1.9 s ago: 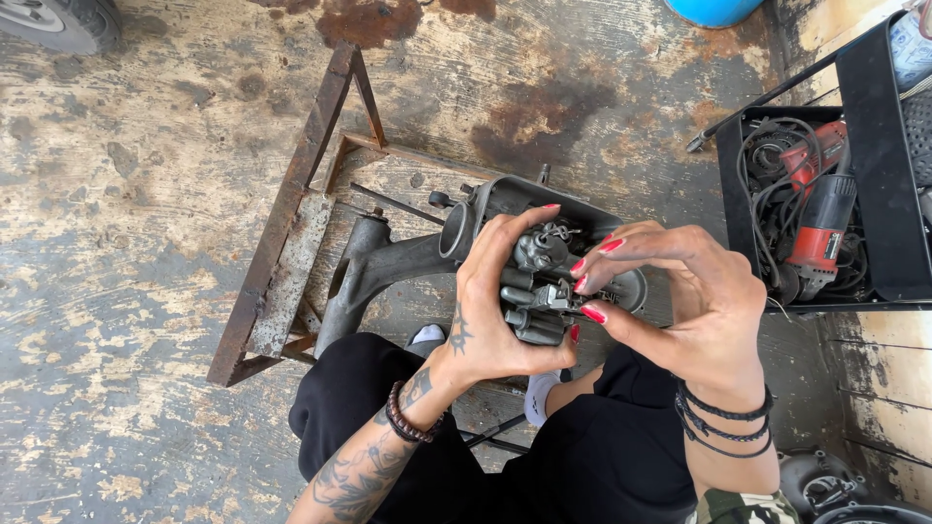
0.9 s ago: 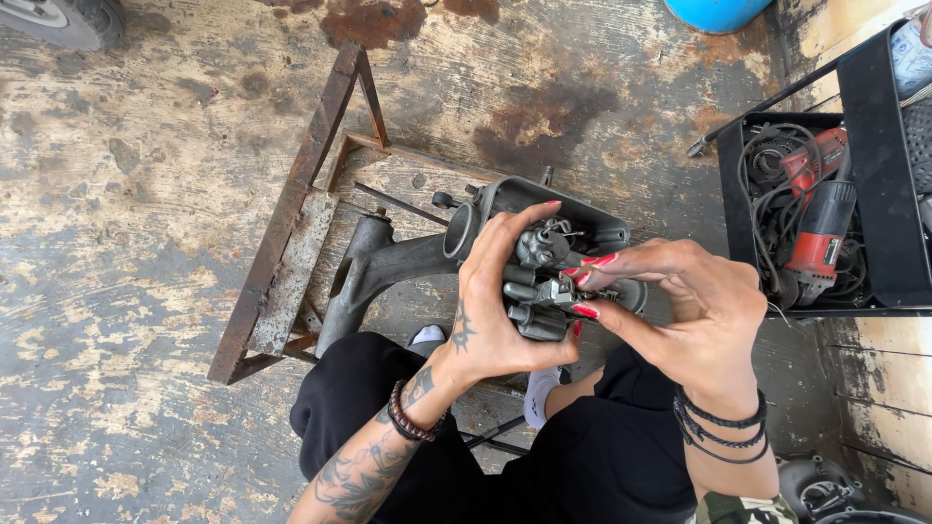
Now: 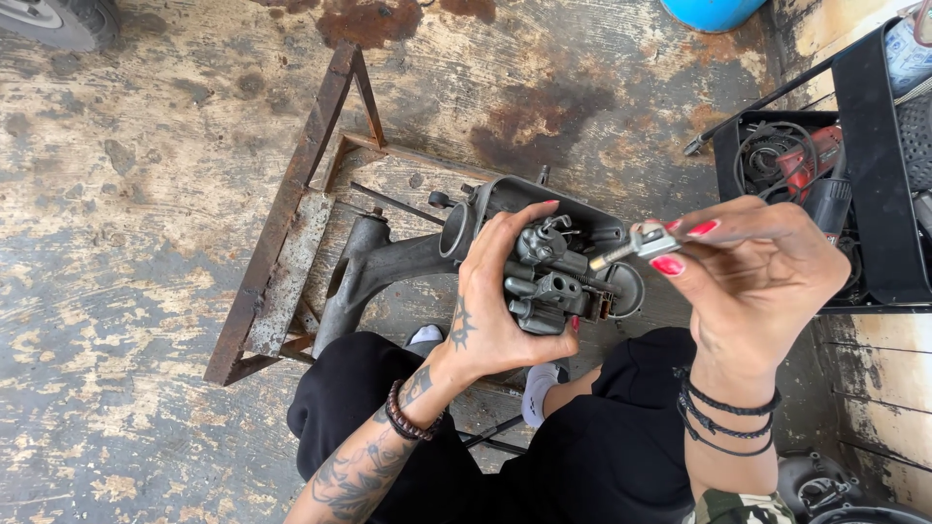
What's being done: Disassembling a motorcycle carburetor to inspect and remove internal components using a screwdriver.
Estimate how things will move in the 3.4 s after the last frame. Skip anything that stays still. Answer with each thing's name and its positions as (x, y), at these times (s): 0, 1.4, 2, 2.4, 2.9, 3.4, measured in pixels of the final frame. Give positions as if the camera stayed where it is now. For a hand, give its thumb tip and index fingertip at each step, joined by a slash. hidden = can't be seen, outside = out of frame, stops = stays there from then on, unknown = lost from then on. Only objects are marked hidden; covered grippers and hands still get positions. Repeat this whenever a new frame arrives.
gray metal carburetor body: (545, 277) (525, 318) (524, 317) (532, 319) (531, 313) (600, 338)
small metal choke plunger with spring and brass tip: (635, 247) (600, 254) (590, 254) (596, 254) (592, 250) (878, 250)
left hand: (579, 329)/(551, 212) (491, 375)/(550, 257) (479, 365)/(558, 257) (497, 370)/(545, 253) (496, 361)/(571, 256) (610, 373)/(620, 289)
right hand: (660, 251)/(706, 231) (617, 263)/(626, 240) (611, 268)/(620, 241) (616, 252)/(620, 241) (609, 268)/(615, 242) (898, 261)/(905, 253)

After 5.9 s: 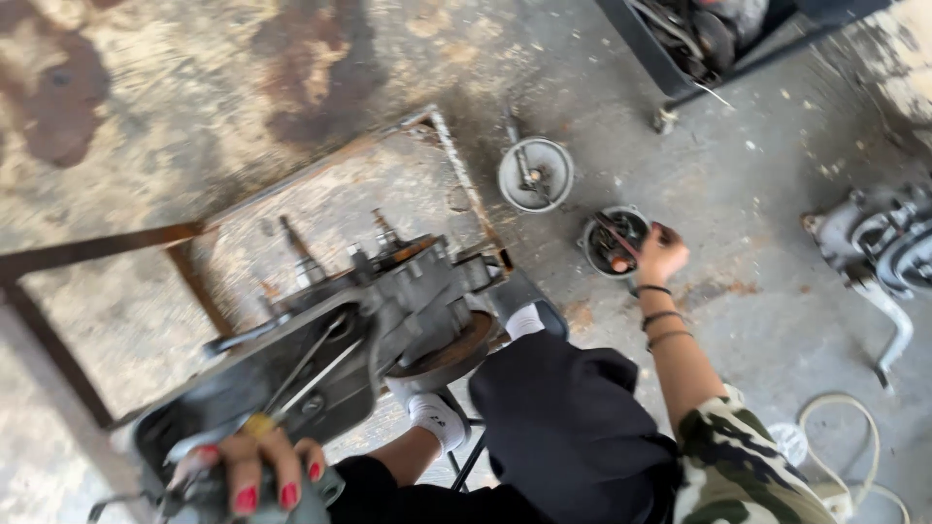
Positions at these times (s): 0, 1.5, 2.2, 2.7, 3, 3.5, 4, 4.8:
gray metal carburetor body: (255, 498) outside outside outside outside outside outside outside
left hand: (201, 474)/(225, 503) outside outside outside outside outside outside outside/(159, 440)
right hand: (658, 222)/(657, 224) outside outside (267, 417)/(269, 386) (328, 378)/(307, 319) (647, 257)/(650, 250) (613, 261)/(620, 247) (592, 223)/(584, 214)

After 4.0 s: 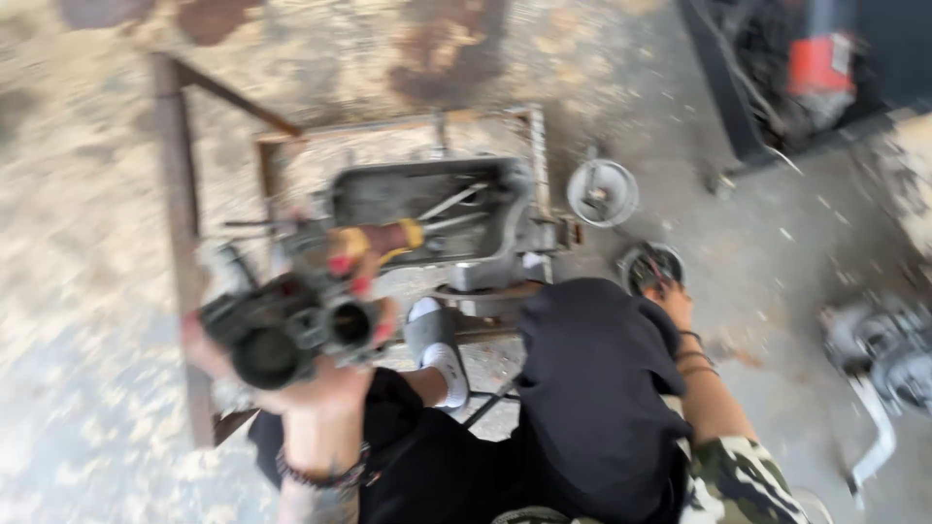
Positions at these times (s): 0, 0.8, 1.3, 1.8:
gray metal carburetor body: (291, 313) (390, 277) (354, 292) (345, 346)
red toothbrush: (654, 269) (659, 249) (845, 142) (516, 277)
left hand: (192, 322)/(287, 236) (283, 331)/(385, 190) (248, 345)/(348, 210) (260, 320)/(389, 241)
right hand: (647, 288)/(655, 279) (651, 238)/(645, 229) (832, 182)/(832, 176) (626, 490)/(545, 371)

